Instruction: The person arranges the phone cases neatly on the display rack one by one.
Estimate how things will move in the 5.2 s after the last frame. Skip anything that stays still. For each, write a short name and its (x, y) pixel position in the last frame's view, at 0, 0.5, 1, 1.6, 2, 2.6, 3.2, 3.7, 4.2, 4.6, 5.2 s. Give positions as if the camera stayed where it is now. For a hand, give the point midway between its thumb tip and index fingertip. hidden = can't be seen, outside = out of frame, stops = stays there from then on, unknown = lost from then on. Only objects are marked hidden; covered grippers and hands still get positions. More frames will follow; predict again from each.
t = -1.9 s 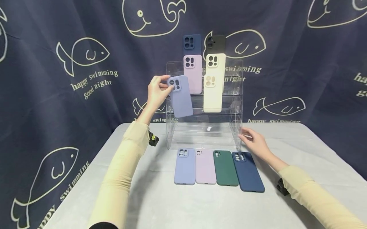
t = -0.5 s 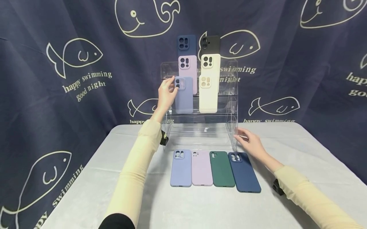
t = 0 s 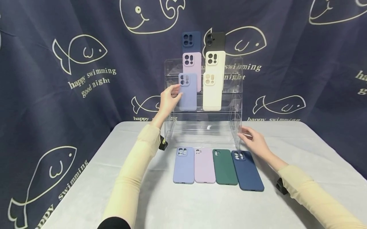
left hand: (184, 89) (180, 101) (178, 116) (179, 131) (180, 138) (183, 146) (184, 152) (183, 153) (182, 156) (181, 157) (182, 146)

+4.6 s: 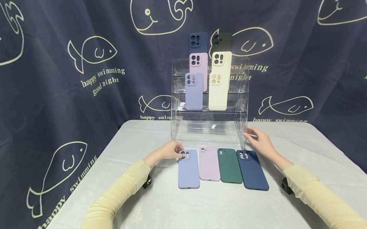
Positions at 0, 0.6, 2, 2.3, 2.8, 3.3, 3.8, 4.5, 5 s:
light blue phone case: (189, 169) (188, 162) (202, 124) (206, 113) (214, 105) (217, 108) stops
left hand: (186, 155) (187, 145) (199, 105) (203, 96) (212, 90) (215, 93) (213, 96) (204, 109) (203, 121)

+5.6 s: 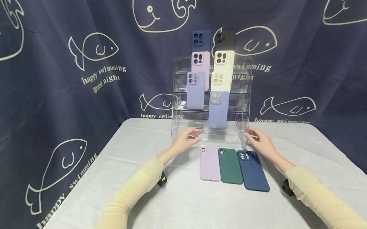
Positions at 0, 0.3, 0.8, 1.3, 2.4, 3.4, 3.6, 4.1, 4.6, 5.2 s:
pale pink phone case: (210, 163) (210, 163) (210, 163) (210, 163) (209, 173) (207, 163) (207, 161) (203, 157) (198, 146) (193, 128)
left hand: (204, 135) (205, 139) (207, 150) (207, 152) (202, 159) (204, 145) (204, 143) (202, 139) (198, 130) (191, 112)

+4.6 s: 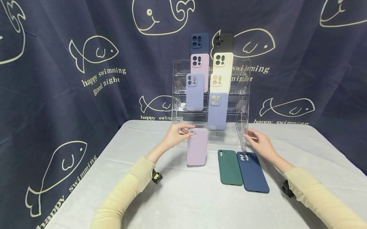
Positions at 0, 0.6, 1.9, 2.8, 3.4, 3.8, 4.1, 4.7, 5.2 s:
pale pink phone case: (197, 147) (193, 129) (193, 111) stops
left hand: (197, 131) (190, 114) (191, 97) (192, 100) (202, 112) (212, 123) (218, 132) (223, 141) (225, 147)

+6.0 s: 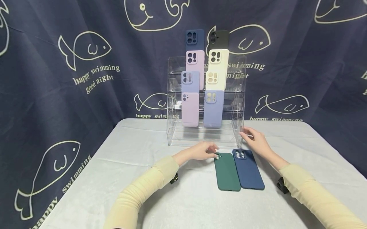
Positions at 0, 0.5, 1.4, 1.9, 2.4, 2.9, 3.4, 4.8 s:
dark green phone case: (227, 171) (228, 180) (218, 180) (218, 180) (218, 180) (216, 170) (208, 164) (189, 122)
left hand: (222, 154) (220, 163) (218, 159) (218, 162) (218, 163) (214, 153) (209, 146) (185, 109)

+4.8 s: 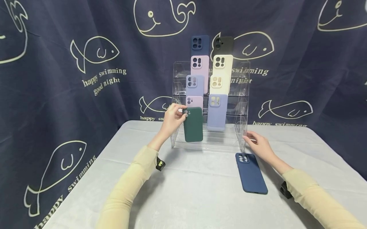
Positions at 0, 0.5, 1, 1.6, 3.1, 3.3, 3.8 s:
left hand: (190, 112) (191, 113) (193, 114) (193, 117) (242, 150) (244, 152) (245, 156)

